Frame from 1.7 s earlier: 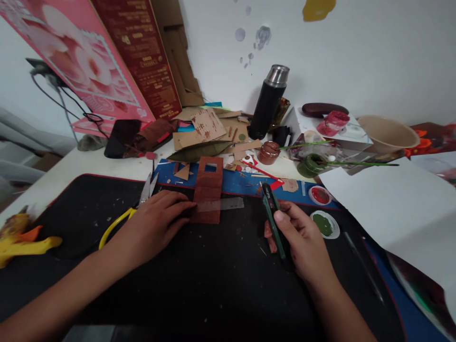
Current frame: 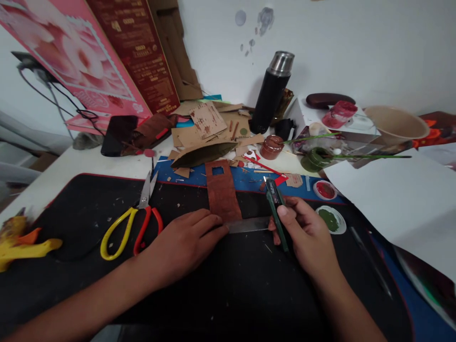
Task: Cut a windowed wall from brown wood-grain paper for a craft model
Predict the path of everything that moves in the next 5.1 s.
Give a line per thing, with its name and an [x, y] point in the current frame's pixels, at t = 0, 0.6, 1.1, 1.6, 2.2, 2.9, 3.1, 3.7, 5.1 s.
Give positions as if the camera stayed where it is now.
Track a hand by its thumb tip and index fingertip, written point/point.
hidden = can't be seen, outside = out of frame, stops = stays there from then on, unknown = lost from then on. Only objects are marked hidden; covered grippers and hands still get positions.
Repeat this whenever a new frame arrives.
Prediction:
brown wood-grain piece with window: [222, 192] [224, 192] [224, 192] [226, 207] [223, 203] [209, 198] [221, 196] stops
clear plastic ruler: [247, 225] [245, 220] [246, 229] [249, 233] [228, 219] [238, 210] [237, 207] [237, 224] [247, 197]
dark green utility knife: [277, 212] [275, 213] [275, 214] [273, 211] [271, 209] [263, 209] [263, 211] stops
left hand: [217, 236]/[227, 230] [214, 234]/[225, 226] [201, 226]/[221, 222] [219, 198]/[245, 196] [208, 206]/[225, 193] [223, 237]/[216, 214] [218, 236]/[212, 225] [211, 241]/[213, 236] [217, 205]/[220, 203]
right hand: [278, 205]/[273, 207] [275, 207]/[271, 207] [275, 208]/[270, 207] [275, 209]/[270, 206] [273, 213]/[268, 209] [267, 215]/[264, 210] [266, 215]/[263, 210] [264, 217]/[263, 212] [263, 217]/[260, 213]

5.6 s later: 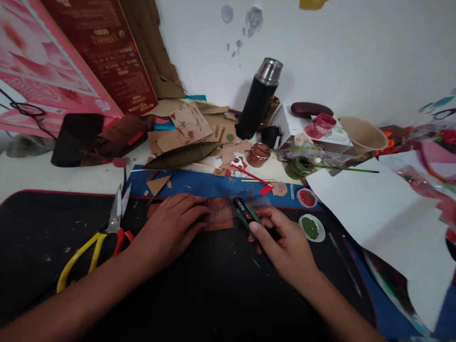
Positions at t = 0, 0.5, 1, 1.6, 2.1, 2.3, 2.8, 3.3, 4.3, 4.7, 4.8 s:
clear plastic ruler: [229, 210] [227, 216] [222, 214] [223, 211] [222, 211] [223, 211] [224, 211] [225, 214] [222, 218] [226, 216] [226, 215]
dark green utility knife: [249, 217] [242, 193] [238, 190] [239, 188] [239, 189] [239, 189] [239, 189] [242, 191] [245, 195] [250, 196] [249, 204]
left hand: [203, 221]/[209, 214] [201, 224]/[209, 220] [199, 226]/[209, 218] [198, 224]/[207, 219] [198, 224]/[207, 219] [197, 224]/[207, 219] [193, 232]/[212, 222] [199, 236]/[215, 221] [210, 239]/[217, 225] stops
right hand: [251, 222]/[249, 219] [244, 200]/[244, 196] [240, 193]/[239, 192] [240, 189]/[239, 187] [240, 189]/[239, 188] [240, 190]/[239, 189] [240, 190]/[238, 188] [242, 187]/[241, 189] [244, 188]/[244, 193] [246, 184]/[246, 193] [242, 189]/[243, 199]

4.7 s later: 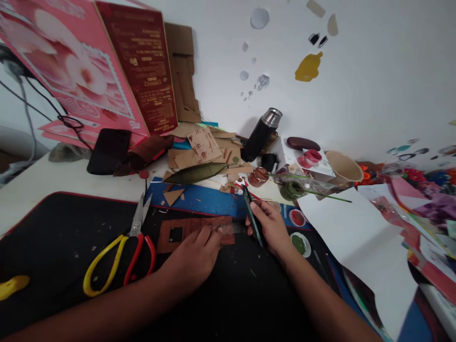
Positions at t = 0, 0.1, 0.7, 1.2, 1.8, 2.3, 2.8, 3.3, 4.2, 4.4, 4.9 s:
dark green utility knife: [252, 213] [251, 220] [238, 222] [231, 223] [233, 220] [242, 213] [242, 210] [243, 210] [232, 224] stops
left hand: [214, 249]/[220, 237] [214, 250]/[220, 238] [216, 251]/[222, 234] [216, 251]/[222, 234] [210, 241]/[217, 233] [207, 237]/[216, 233] [206, 238]/[216, 233] [210, 241]/[217, 233] stops
right hand: [250, 203]/[248, 209] [247, 207]/[246, 215] [240, 227]/[239, 224] [242, 232]/[231, 221] [238, 228]/[230, 216] [241, 219]/[239, 209] [243, 217]/[240, 207] [243, 216]/[241, 206] [244, 230]/[234, 220] stops

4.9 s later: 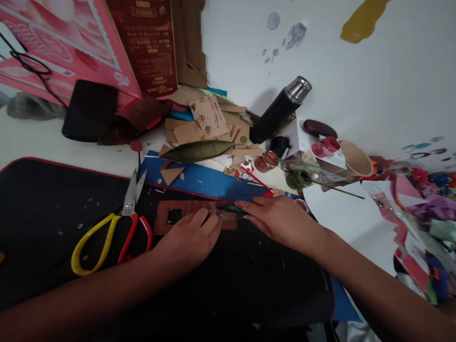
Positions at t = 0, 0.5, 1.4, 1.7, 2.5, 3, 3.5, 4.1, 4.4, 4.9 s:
clear plastic ruler: [228, 217] [228, 216] [229, 215] [229, 215] [228, 217] [229, 214] [222, 215] [219, 220] stops
dark green utility knife: [234, 209] [232, 208] [232, 209] [232, 209] [244, 214] [247, 199] [243, 197] [240, 201] [249, 197] [251, 199]
scissors with yellow and red handles: [127, 214] [127, 214] [127, 214] [127, 214] [127, 214] [127, 214] [127, 214] [127, 214] [126, 214] [124, 189]
left hand: [211, 228]/[219, 219] [212, 229]/[219, 220] [208, 227]/[220, 218] [208, 228]/[220, 218] [207, 228]/[220, 217] [214, 228]/[220, 219] [206, 229]/[213, 203] [197, 231]/[205, 205] [190, 238]/[201, 200] [160, 231]/[169, 189]
right hand: [248, 216]/[236, 203] [255, 213]/[236, 203] [257, 213]/[237, 204] [259, 213]/[236, 204] [246, 219]/[239, 204] [246, 207]/[240, 193] [242, 204]/[237, 191] [239, 208]/[236, 194] [248, 206]/[244, 192] [248, 206]/[245, 193]

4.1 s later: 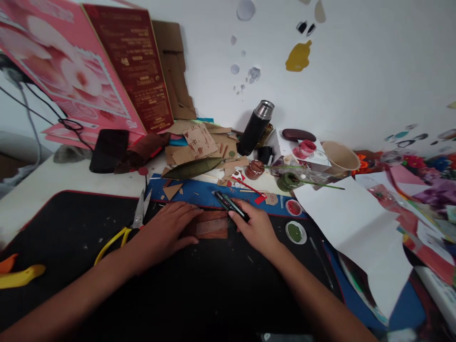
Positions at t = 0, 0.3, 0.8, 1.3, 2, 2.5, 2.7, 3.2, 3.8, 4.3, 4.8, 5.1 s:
clear plastic ruler: [214, 225] [217, 224] [216, 225] [219, 225] [226, 221] [228, 222] [228, 221] [231, 221] stops
dark green utility knife: [232, 206] [238, 201] [240, 203] [240, 204] [249, 203] [253, 200] [251, 198] [260, 200] stops
scissors with yellow and red handles: [135, 226] [135, 226] [133, 207] [121, 226] stops
left hand: [196, 238]/[201, 213] [190, 245]/[197, 209] [164, 242]/[169, 202] [200, 233]/[208, 216] [195, 230]/[210, 226] [196, 232]/[210, 225] [198, 235]/[212, 223] [196, 241]/[211, 226] stops
right hand: [231, 212]/[227, 200] [237, 209]/[235, 198] [238, 209]/[235, 198] [238, 210]/[236, 198] [247, 208]/[246, 198] [251, 204]/[249, 195] [250, 204]/[248, 195] [258, 204]/[258, 194] [263, 199]/[260, 194] stops

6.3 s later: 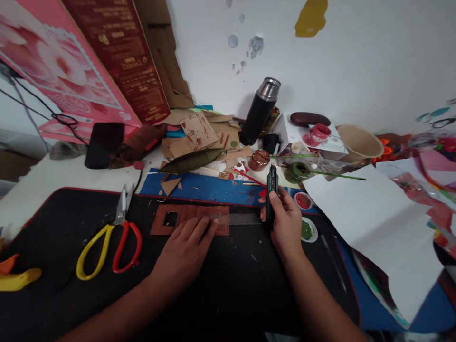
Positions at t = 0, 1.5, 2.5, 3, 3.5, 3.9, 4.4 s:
dark green utility knife: [272, 192] [270, 191] [255, 196] [232, 215] [227, 212] stops
left hand: [199, 239]/[216, 222] [203, 240]/[220, 225] [206, 239]/[220, 223] [210, 241]/[221, 222] stops
right hand: [271, 191]/[271, 189] [269, 191]/[269, 188] [255, 202]/[251, 193] [243, 222]/[233, 210] [239, 219]/[229, 208] [243, 217]/[228, 208] [249, 214]/[227, 207]

